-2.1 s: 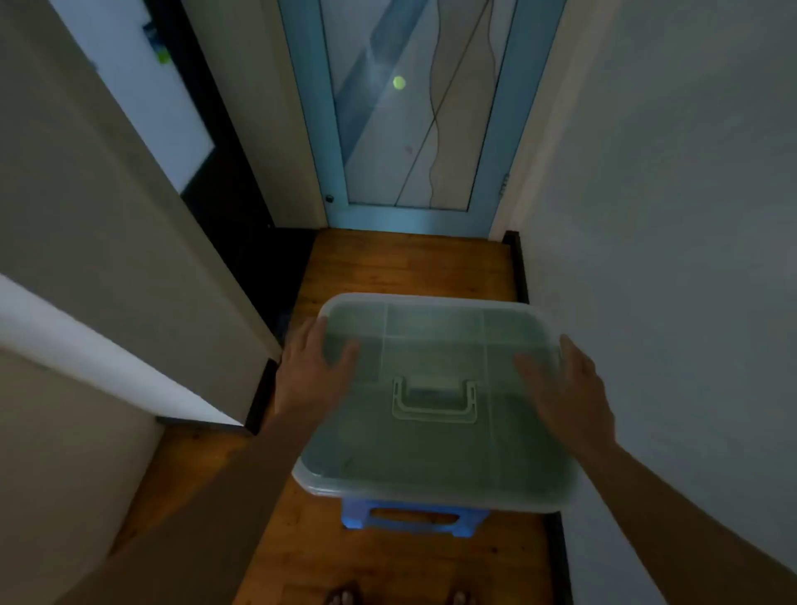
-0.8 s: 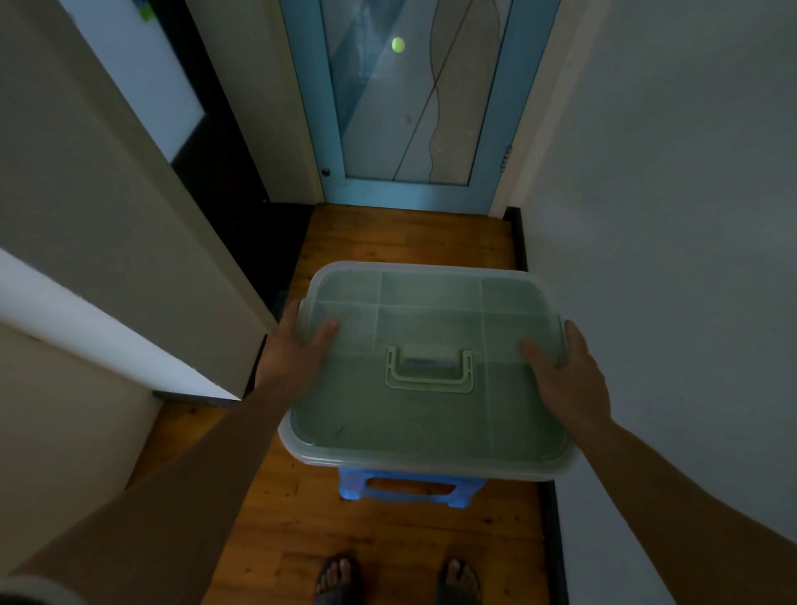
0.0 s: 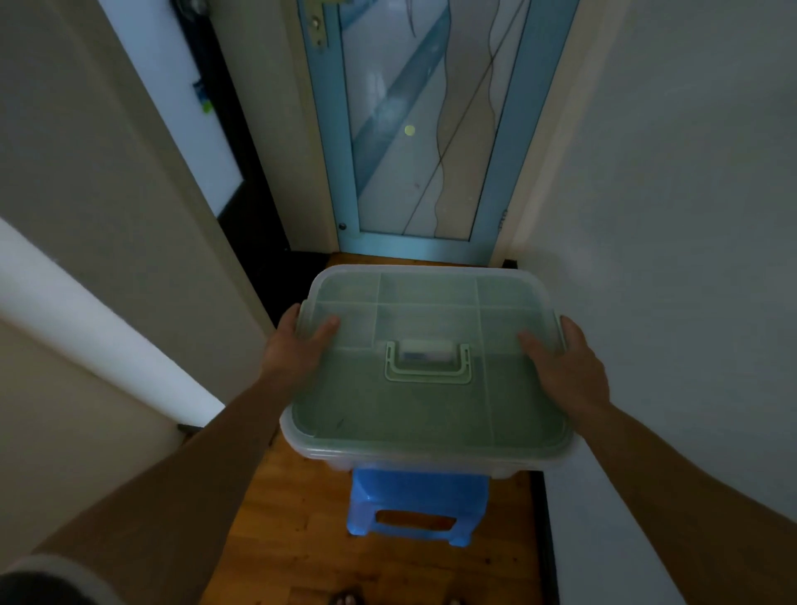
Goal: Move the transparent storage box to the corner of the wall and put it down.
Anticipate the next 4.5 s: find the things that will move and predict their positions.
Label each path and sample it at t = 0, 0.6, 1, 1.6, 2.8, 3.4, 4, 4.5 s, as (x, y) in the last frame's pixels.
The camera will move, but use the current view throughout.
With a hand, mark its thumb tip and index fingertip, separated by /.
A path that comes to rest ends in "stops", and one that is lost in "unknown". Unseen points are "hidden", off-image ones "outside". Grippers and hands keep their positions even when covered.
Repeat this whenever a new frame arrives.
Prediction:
transparent storage box with pale green lid and handle: (427, 367) (395, 331) (356, 334) (290, 393) outside hidden hidden hidden
left hand: (335, 312)/(307, 300) (273, 257)/(231, 264) (213, 250)/(212, 277) (42, 318)/(69, 345) unknown
right hand: (523, 328)/(562, 315) (508, 267)/(549, 261) (482, 254)/(524, 245) (417, 264)/(447, 243) outside unknown

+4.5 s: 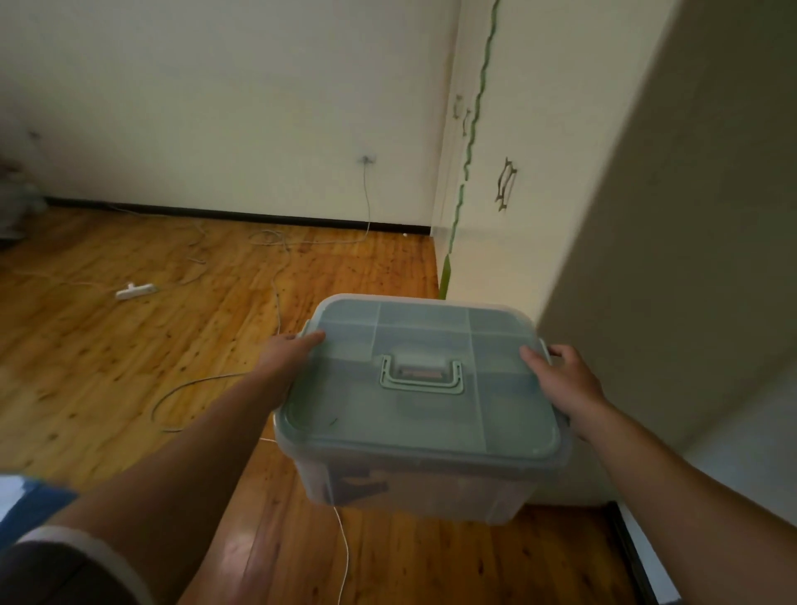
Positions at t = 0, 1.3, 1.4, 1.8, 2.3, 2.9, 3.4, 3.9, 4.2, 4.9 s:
transparent storage box with pale green lid and handle: (422, 403) (404, 317) (400, 313) (372, 281) (355, 249) (375, 219) (384, 201) (377, 193) (367, 183) (373, 172)
left hand: (323, 330)/(318, 343) (322, 276)/(313, 287) (320, 272)/(312, 283) (301, 243)/(296, 254) (294, 212)/(291, 221) (324, 188)/(321, 197) (337, 174)/(334, 182) (333, 167)/(330, 175) (327, 156)/(325, 166) (337, 148)/(336, 156)
right hand: (520, 346)/(539, 349) (469, 266)/(479, 270) (464, 262)/(475, 267) (433, 237)/(446, 245) (415, 212)/(428, 221) (424, 188)/(433, 197) (428, 173)/(436, 181) (418, 167)/(427, 176) (408, 158)/(417, 167) (410, 148)/(418, 158)

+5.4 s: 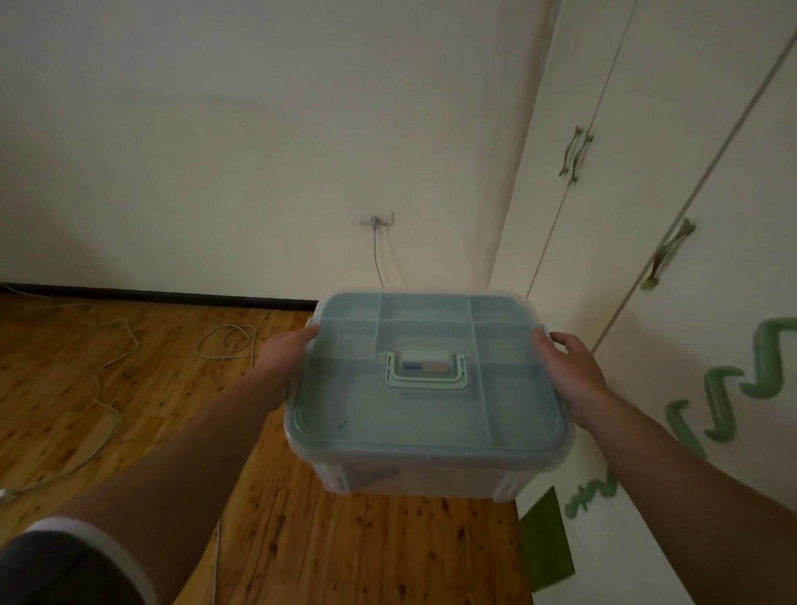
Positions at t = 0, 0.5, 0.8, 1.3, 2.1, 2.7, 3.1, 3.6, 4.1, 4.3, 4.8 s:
transparent storage box with pale green lid and handle: (427, 393) (425, 318) (418, 280) (427, 248) (438, 217) (442, 214) (446, 222) (447, 239) (447, 263) (447, 271) (447, 291)
left hand: (317, 325)/(315, 340) (341, 273)/(340, 285) (348, 238)/(348, 252) (369, 213)/(368, 225) (387, 194)/(386, 205) (396, 193)/(389, 208) (400, 203)/(395, 218) (404, 221)/(400, 235) (406, 245)/(405, 256) (407, 255)/(408, 264) (409, 274)/(410, 283)
right hand: (535, 326)/(544, 331) (511, 268)/(520, 280) (498, 242)/(508, 254) (495, 216)/(502, 229) (491, 193)/(498, 206) (492, 194)/(499, 207) (492, 204)/(496, 216) (491, 224)/(494, 234) (489, 250)/(490, 258) (488, 259)/(488, 267) (484, 281)/(487, 287)

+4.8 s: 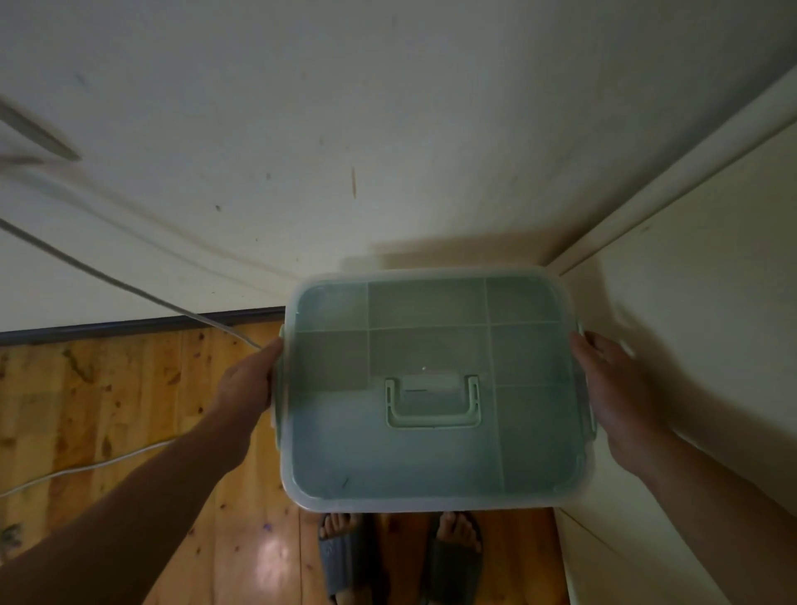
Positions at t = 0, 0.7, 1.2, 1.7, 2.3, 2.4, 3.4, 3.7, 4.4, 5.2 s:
transparent storage box with pale green lid and handle: (433, 392) (417, 376) (413, 370) (413, 368) (414, 370) (413, 370) (416, 362) stops
left hand: (279, 338)/(295, 356) (301, 339)/(306, 351) (304, 338)/(311, 352) (304, 334)/(313, 346) (305, 339)/(311, 348) (305, 340)/(314, 349) (298, 332)/(305, 337) (276, 325)/(289, 331) (211, 237)/(244, 238) unknown
right hand: (575, 331)/(573, 326) (514, 331)/(517, 329) (503, 329)/(504, 329) (498, 331)/(505, 333) (491, 337)/(503, 332) (492, 337)/(502, 335) (496, 336)/(510, 323) (510, 329)/(528, 313) (529, 278)/(536, 255) unknown

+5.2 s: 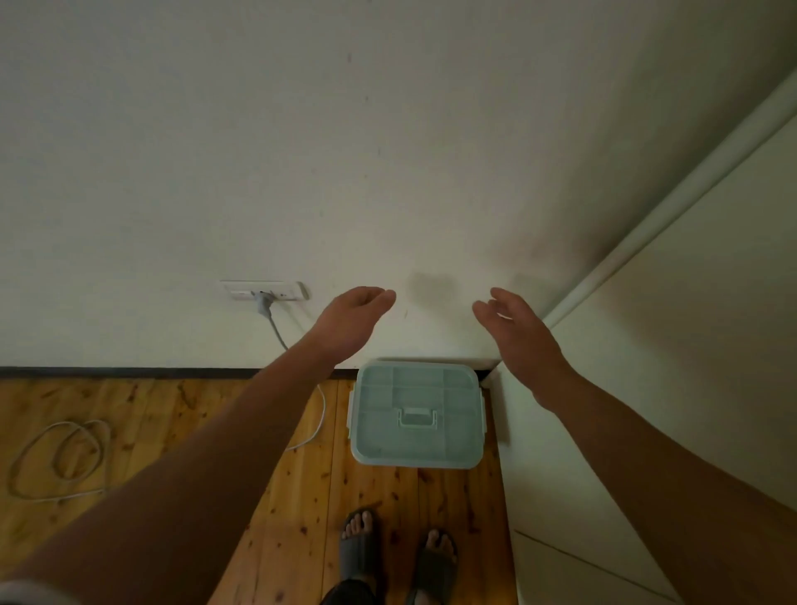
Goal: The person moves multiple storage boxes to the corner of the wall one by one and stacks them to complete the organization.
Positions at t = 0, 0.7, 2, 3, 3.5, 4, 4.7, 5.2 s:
left hand: (391, 289)/(395, 293) (451, 214)/(447, 222) outside unknown
right hand: (476, 300)/(488, 285) (572, 244)/(572, 227) unknown

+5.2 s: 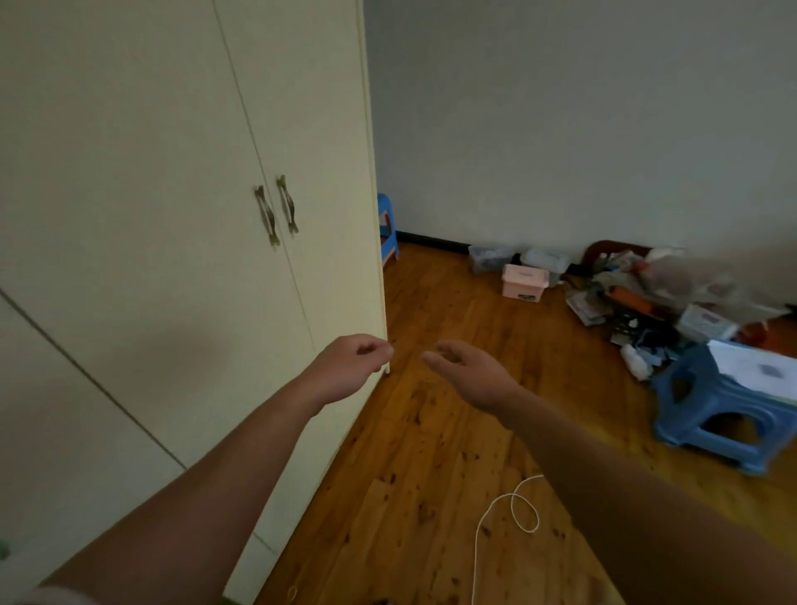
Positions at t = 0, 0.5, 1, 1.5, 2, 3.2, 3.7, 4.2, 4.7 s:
left hand: (393, 344)/(395, 345) (430, 267)/(432, 269) (482, 240)/(483, 244) (552, 209)/(550, 213) (562, 195)/(562, 201) (577, 154)/(577, 161) (617, 149)/(616, 153) (629, 143)/(629, 145) (627, 141)/(627, 146)
right hand: (424, 349)/(433, 339) (453, 272)/(466, 273) (503, 248)/(512, 253) (566, 221)/(570, 228) (581, 200)/(585, 207) (592, 155)/(597, 163) (633, 151)/(635, 159) (644, 145)/(645, 155) (641, 144)/(644, 155)

